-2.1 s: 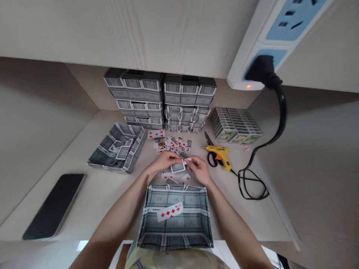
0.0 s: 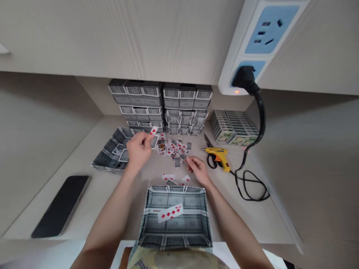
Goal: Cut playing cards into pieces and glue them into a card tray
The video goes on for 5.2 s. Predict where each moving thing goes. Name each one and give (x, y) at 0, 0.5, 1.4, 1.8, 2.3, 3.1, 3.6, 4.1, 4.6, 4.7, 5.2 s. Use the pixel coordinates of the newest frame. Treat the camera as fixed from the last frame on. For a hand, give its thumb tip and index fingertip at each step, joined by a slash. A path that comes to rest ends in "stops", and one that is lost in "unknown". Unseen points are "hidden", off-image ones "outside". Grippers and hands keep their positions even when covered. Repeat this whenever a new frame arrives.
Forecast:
yellow hot glue gun: (220, 155) (220, 155) (219, 154) (217, 154) (204, 153) (204, 155) (206, 154) (214, 151) stops
folded red diamond card with tab: (152, 138) (125, 139) hidden hidden hidden hidden hidden hidden hidden hidden hidden
folded face card: (162, 147) (162, 147) (165, 138) (172, 150) (180, 154) (180, 155) (179, 155) (174, 149) stops
left hand: (151, 137)/(150, 143) (128, 136)/(118, 139) (168, 143)/(168, 134) (171, 147)/(168, 149) (178, 154)/(176, 158) (178, 154)/(175, 158) (177, 152)/(175, 157) (171, 149)/(171, 153) stops
right hand: (188, 160)/(185, 162) (186, 161)/(184, 163) (212, 156)/(226, 154) (216, 157)/(225, 156) (201, 158)/(210, 155) (204, 160)/(206, 155) (206, 160)/(207, 155) (211, 156)/(220, 154) (204, 158)/(203, 157) (192, 163)/(191, 158) (188, 164)/(189, 164)

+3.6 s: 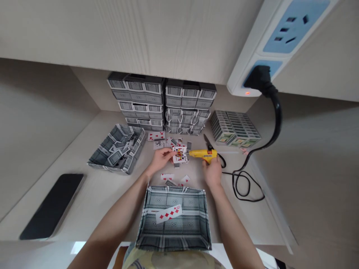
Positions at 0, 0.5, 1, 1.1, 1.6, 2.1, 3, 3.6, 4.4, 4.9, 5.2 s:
yellow hot glue gun: (206, 155) (214, 152) (215, 153) stops
folded face card: (179, 155) (175, 148) (172, 147) (172, 147) (174, 148) (176, 151) (177, 152) (177, 158) (178, 161) (177, 162) (177, 164)
left hand: (177, 152)/(174, 157) (172, 149)/(171, 153) (170, 148)/(169, 151) (171, 148)/(169, 151) (172, 149)/(170, 151) (173, 150)/(171, 151) (174, 150)/(172, 153) (176, 155)/(174, 155) (176, 157)/(174, 157) (173, 157)/(177, 160) (179, 160)/(179, 157)
right hand: (206, 161)/(207, 156) (211, 157)/(220, 155) (204, 159)/(203, 158) (192, 164)/(191, 158) (188, 164)/(189, 165) (190, 164)/(191, 163) (190, 165)/(191, 164) (190, 162)/(191, 163) (191, 161)/(193, 162) (189, 161)/(191, 162) (188, 160)/(189, 163)

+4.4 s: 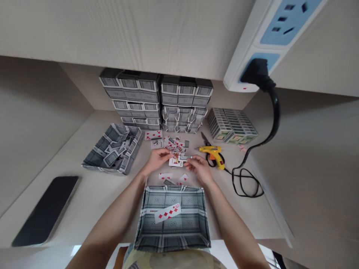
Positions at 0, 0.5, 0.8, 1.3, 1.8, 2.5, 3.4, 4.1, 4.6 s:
folded face card: (176, 160) (175, 161) (175, 163) (174, 165) (175, 166) (175, 167) (174, 169) (173, 168) (176, 168)
left hand: (174, 156)/(172, 156) (171, 156)/(175, 159) (177, 159)/(177, 156) (178, 162)/(177, 161) (180, 163)/(176, 163) (181, 163)/(179, 165) (180, 161)/(170, 166) (179, 162)/(172, 166) (181, 163)/(174, 168)
right hand: (189, 159)/(190, 161) (187, 159)/(189, 161) (186, 159)/(186, 161) stops

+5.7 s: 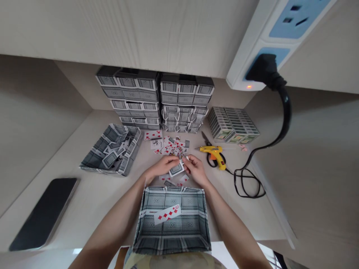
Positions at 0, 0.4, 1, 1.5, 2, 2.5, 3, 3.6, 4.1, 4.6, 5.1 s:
folded face card: (177, 170) (176, 171) (176, 160) (179, 159) (182, 156) (181, 158) (180, 154) (168, 145) (107, 134) hidden hidden
gray-backed card strip: (182, 162) (181, 163) (183, 155) (172, 168) (175, 167) (177, 170) (178, 166) (170, 157) hidden hidden hidden
folded joker card: (156, 144) (156, 144) (156, 144) (156, 144) (156, 144) (156, 144) (156, 144) (156, 144) (156, 144) (158, 140) (160, 135)
left hand: (180, 162)/(177, 168) (180, 162)/(177, 169) (176, 157)/(176, 158) (176, 155)/(180, 153) (179, 157)/(176, 162) (180, 161)/(175, 165) (178, 158)/(172, 162) (168, 148)/(164, 155) (107, 141)/(101, 145) (159, 141)/(160, 140) (157, 139)/(159, 139)
right hand: (184, 159)/(185, 164) (184, 160)/(185, 164) (194, 154)/(186, 160) (183, 161)/(182, 162) (186, 160)/(185, 161) (185, 159)/(184, 160) (180, 165)/(179, 169) (182, 162)/(180, 167) (183, 161)/(181, 167) (199, 156)/(198, 164) (208, 156)/(220, 151)

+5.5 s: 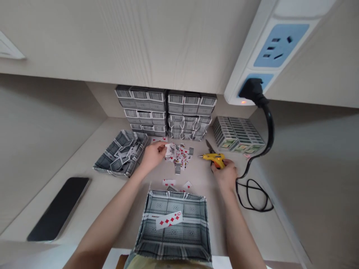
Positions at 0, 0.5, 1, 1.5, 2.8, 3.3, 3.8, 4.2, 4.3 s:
yellow hot glue gun: (215, 158) (213, 158) (207, 162) (206, 162) (216, 160) (219, 161) stops
folded joker card: (170, 150) (173, 150) (183, 161) (183, 163) (181, 159) stops
left hand: (166, 149)/(169, 146) (174, 155)/(172, 145) (181, 160)/(177, 168) (180, 161)/(177, 169) (177, 157)/(175, 166) stops
right hand: (214, 164)/(223, 160) (211, 164)/(219, 160) (205, 166)/(210, 165) (206, 167)/(210, 165) (213, 165)/(221, 163) (218, 166)/(228, 163) (199, 172)/(197, 169) (190, 188)/(190, 183) (190, 186)/(191, 183)

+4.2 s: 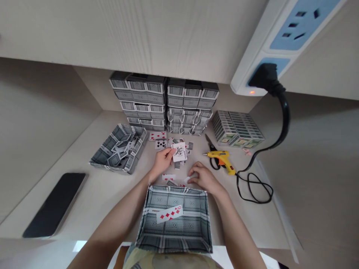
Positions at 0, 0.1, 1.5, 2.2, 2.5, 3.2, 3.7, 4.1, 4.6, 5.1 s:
folded joker card: (179, 152) (179, 152) (180, 154) (180, 154) (180, 155) (181, 158) (181, 161) (181, 162) (182, 164) (181, 168)
red diamond card strip: (187, 179) (187, 179) (195, 168) (199, 163) (193, 160) (193, 160) (192, 160) stops
left hand: (176, 151)/(173, 159) (175, 151)/(173, 159) (177, 153)/(176, 157) (177, 152)/(175, 157) (177, 153)/(176, 157) (179, 155)/(176, 161) (179, 156)/(175, 163) (180, 157)/(182, 159) (178, 157)/(184, 159) (185, 164)/(185, 164)
right hand: (189, 182)/(189, 177) (190, 180)/(191, 177) (197, 163)/(199, 163) (199, 160)/(197, 159) (197, 161)/(195, 163) (195, 160)/(196, 163) (194, 160)/(197, 164) (194, 161)/(196, 164) (193, 161)/(196, 165) (190, 163)/(191, 167)

